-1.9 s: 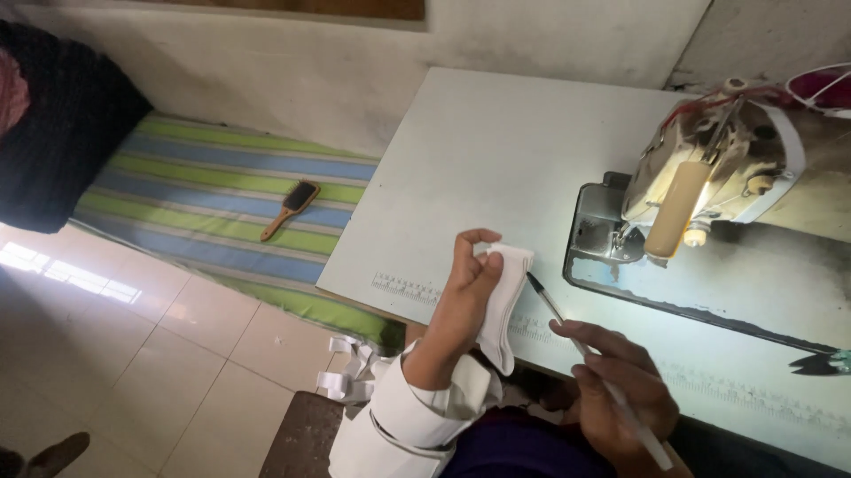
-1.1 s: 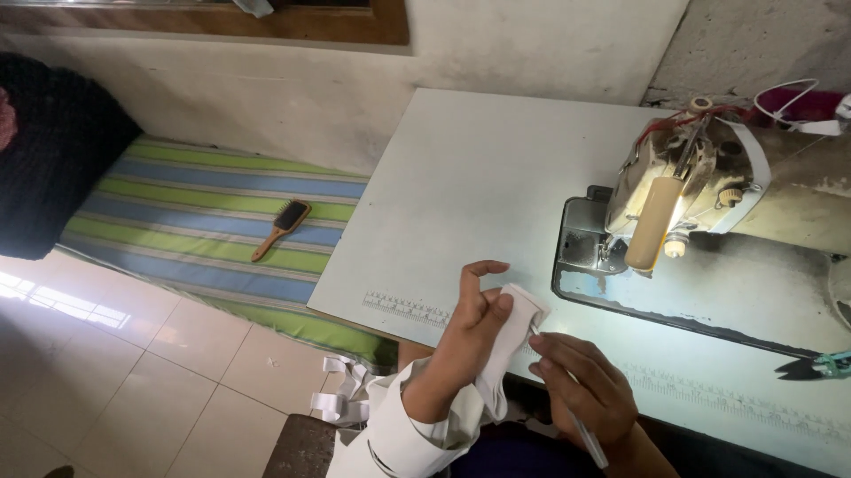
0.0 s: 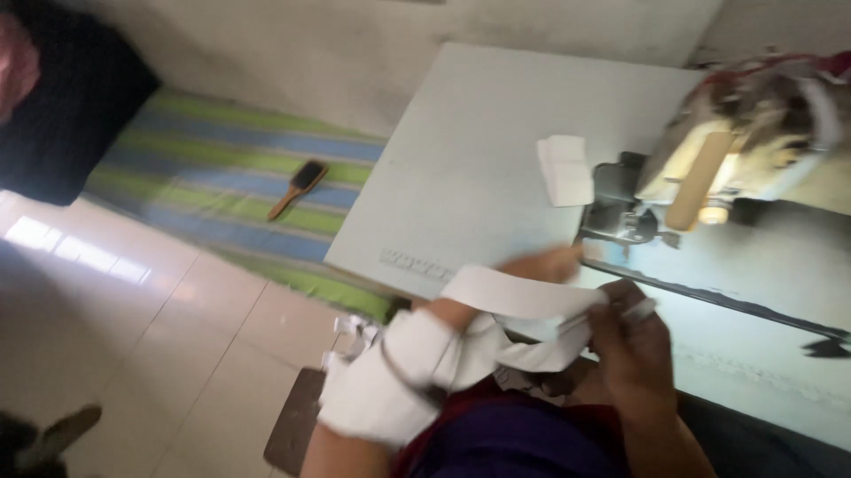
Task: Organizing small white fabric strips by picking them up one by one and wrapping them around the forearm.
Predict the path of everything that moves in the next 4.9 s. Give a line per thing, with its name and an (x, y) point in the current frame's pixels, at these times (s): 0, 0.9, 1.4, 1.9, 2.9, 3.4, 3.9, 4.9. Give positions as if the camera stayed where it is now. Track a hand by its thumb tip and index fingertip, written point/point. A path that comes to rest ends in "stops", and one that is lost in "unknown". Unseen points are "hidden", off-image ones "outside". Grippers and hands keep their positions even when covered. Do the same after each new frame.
clear ballpoint pen: (636, 312) (673, 335) (695, 348) (730, 408) (655, 327) (517, 357) (626, 410) (565, 392)
white fabric band: (529, 303) (547, 335) (536, 267) (567, 306) (568, 317) (518, 278) (509, 257) (492, 254)
left hand: (568, 269)/(570, 256) (541, 263)/(550, 268) (417, 211)/(419, 216) (465, 222)/(476, 231) (551, 291)/(562, 309) (494, 247)/(494, 254) (485, 223)/(492, 221) (468, 216)/(476, 217)
right hand: (595, 303)/(593, 307) (535, 341)/(559, 301) (639, 322)/(655, 313) (711, 380)/(679, 386) (584, 298)/(595, 292) (515, 333)/(539, 347) (591, 389)/(606, 385) (557, 409)/(560, 388)

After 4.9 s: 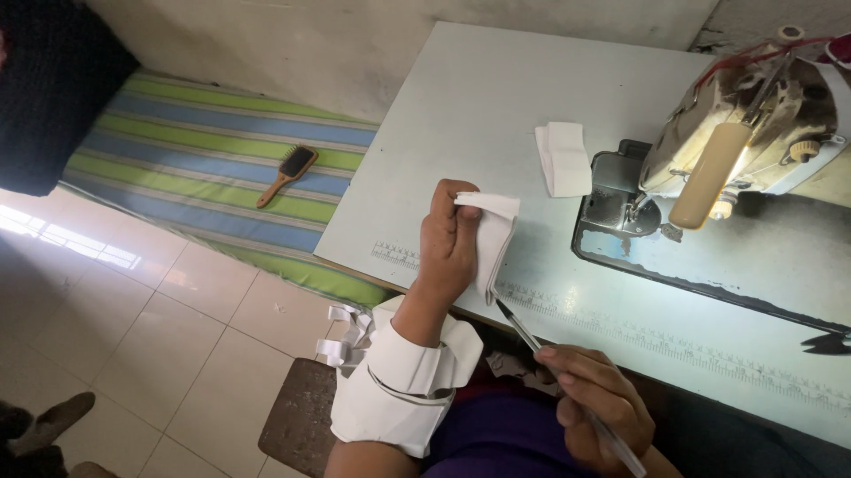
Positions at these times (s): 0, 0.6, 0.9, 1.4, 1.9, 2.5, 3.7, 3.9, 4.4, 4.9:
clear ballpoint pen: (568, 385) (589, 387) (552, 355) (583, 359) (618, 400) (580, 366) (645, 361) (628, 362) (595, 368) (654, 325)
white fabric band: (493, 242) (473, 228) (520, 257) (521, 266) (509, 255) (539, 262) (538, 291) (540, 301) (550, 315) (559, 189)
left hand: (469, 202)/(477, 202) (444, 189)/(454, 191) (500, 218)/(506, 219) (502, 227)/(508, 224) (483, 212)/(495, 211) (523, 225)/(525, 220) (529, 231)/(532, 213) (538, 242)/(539, 216) (546, 252)/(544, 226) (543, 160)/(536, 151)
right hand: (560, 402)/(564, 381) (580, 394)/(582, 383) (525, 339)/(530, 327) (560, 348)/(550, 343) (611, 416)/(614, 394) (562, 358)/(560, 345) (616, 349)/(627, 345) (595, 344)/(604, 338) (570, 340)/(576, 335) (639, 319)/(634, 330)

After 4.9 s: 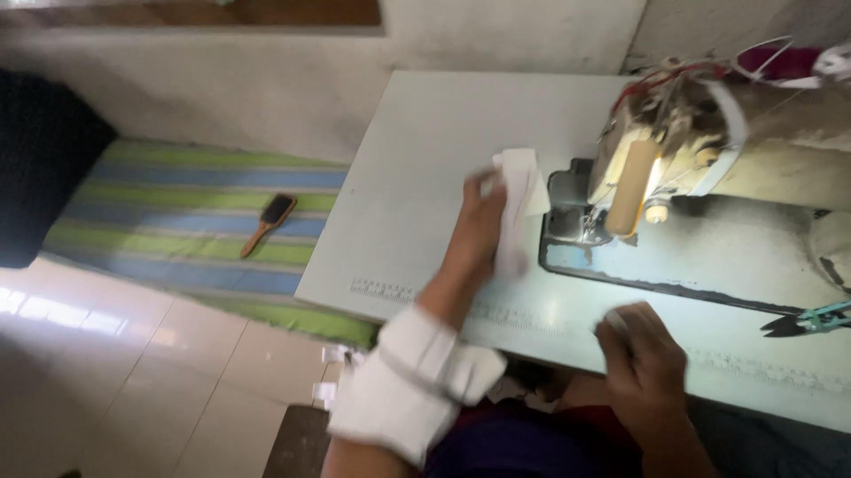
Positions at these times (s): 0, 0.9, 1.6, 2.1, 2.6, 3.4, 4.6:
clear ballpoint pen: (617, 327) (618, 289) (582, 342) (573, 366) (633, 351) (573, 414) (502, 366)
white fabric band: (515, 208) (520, 171) stops
white fabric band: hidden (523, 303) (558, 302) (564, 311) (509, 279) (517, 309) (487, 283)
left hand: (499, 183)/(495, 175) (525, 339)/(521, 315) (547, 308)/(521, 254) (550, 314)/(559, 320) (394, 219)/(407, 217) (488, 238)/(483, 231) (450, 242)/(460, 238)
right hand: (603, 322)/(601, 333) (579, 296)/(564, 296) (565, 329)/(560, 319) (564, 354)/(568, 344) (613, 342)/(598, 325) (576, 384)/(544, 372) (499, 342)/(514, 343)

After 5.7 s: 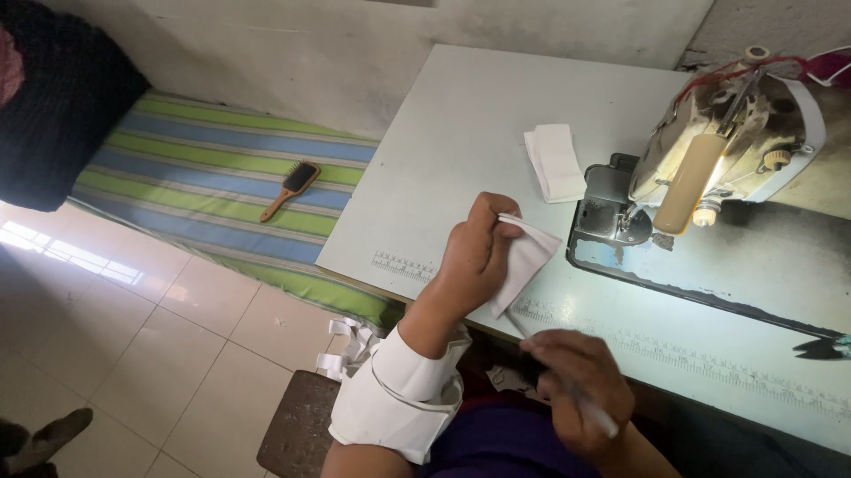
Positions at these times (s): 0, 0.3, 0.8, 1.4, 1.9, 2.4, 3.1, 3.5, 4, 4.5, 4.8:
clear ballpoint pen: (561, 374) (566, 349) (610, 393) (596, 389) (591, 351) (628, 373) (614, 360) (598, 363) (619, 338) (534, 306) (510, 322)
white fabric band: (524, 262) (535, 272) (513, 259) (514, 253) (545, 276) (541, 270) (556, 303) (553, 304) (552, 218) (567, 74) (567, 74)
left hand: (508, 222)/(513, 218) (518, 236)/(528, 228) (495, 217)/(503, 214) (497, 209)/(509, 209) (526, 237)/(536, 234) (524, 234)/(533, 226) (563, 241)/(559, 223) (555, 240)/(554, 221) (545, 177)/(538, 172) (529, 136)/(520, 128) (552, 150)/(559, 141)
right hand: (546, 374)/(541, 353) (546, 338)/(552, 336) (604, 391)/(610, 383) (590, 396)/(605, 396) (573, 339)/(577, 335) (619, 365)/(621, 365) (588, 334)/(598, 327) (574, 350)/(585, 339) (610, 342)/(623, 359) (508, 313)/(515, 314) (492, 336)/(506, 314)

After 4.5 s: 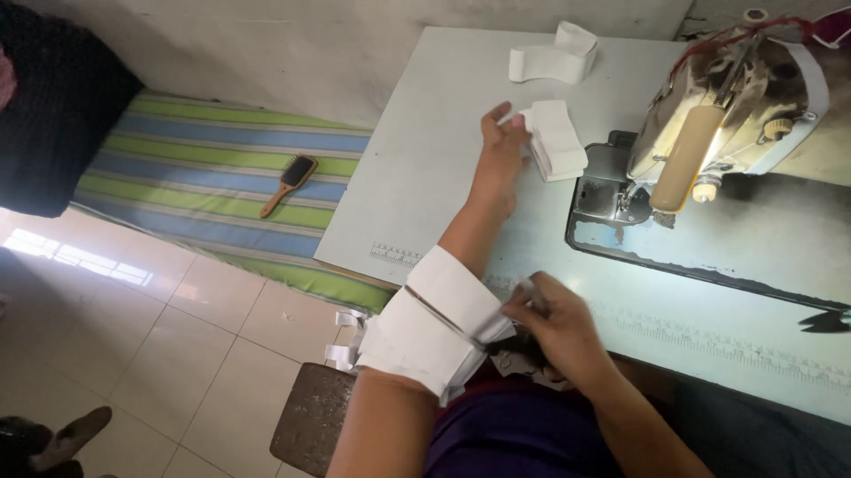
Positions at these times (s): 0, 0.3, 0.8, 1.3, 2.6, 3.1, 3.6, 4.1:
clear ballpoint pen: (532, 293) (509, 310) (510, 309) (732, 275) (677, 318) (667, 316) (655, 314) (664, 319)
white fabric band: (452, 292) (448, 292) (439, 283) (628, 318) (541, 257) (533, 305) (565, 304) (574, 312)
left hand: (519, 120)/(510, 112) (543, 132)/(551, 123) (484, 84)/(496, 70) (590, 321)/(606, 314) (423, 204)/(425, 196) (476, 186)/(496, 200) (550, 263)/(563, 269) (572, 272)/(588, 276)
right hand: (505, 302)/(513, 302) (491, 326)/(504, 302) (488, 327)/(502, 317) (673, 268)/(681, 280) (644, 299)/(662, 278) (594, 425)/(583, 423) (591, 278)/(601, 272) (598, 279)/(609, 271)

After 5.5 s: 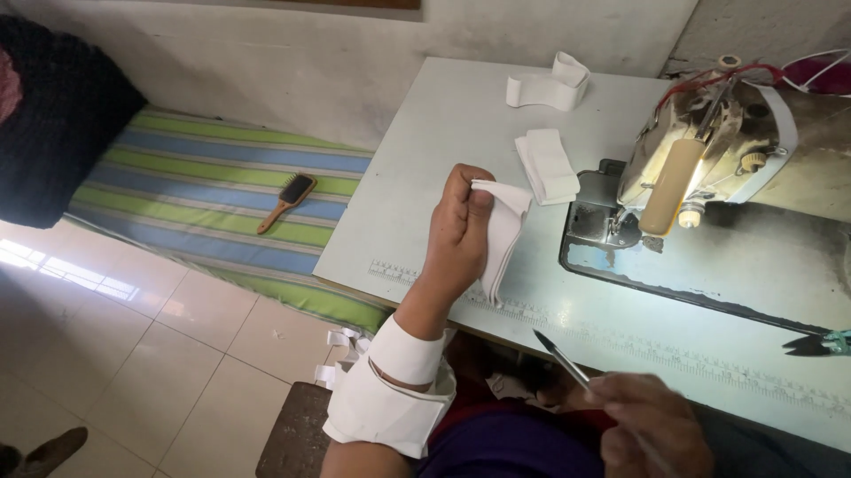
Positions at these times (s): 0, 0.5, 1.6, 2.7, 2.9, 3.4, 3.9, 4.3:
clear ballpoint pen: (601, 401) (535, 391) (612, 396) (597, 362) (592, 348) (630, 361) (604, 365) (631, 393)
white fabric band: (501, 239) (528, 251) (500, 248) (540, 270) (548, 276) (532, 284) (544, 304) (526, 295)
left hand: (482, 188)/(491, 195) (506, 219)/(516, 209) (483, 206)/(491, 209) (522, 234)/(531, 233) (528, 238)/(538, 237) (527, 226)/(530, 215) (542, 244)/(540, 223) (525, 237)/(528, 229)
right hand: (600, 427)/(603, 402) (509, 401)/(522, 372) (589, 391)/(605, 382) (577, 354)/(593, 349) (568, 337)/(581, 333) (601, 362)/(618, 354) (572, 346)/(581, 339) (588, 371)/(602, 358)

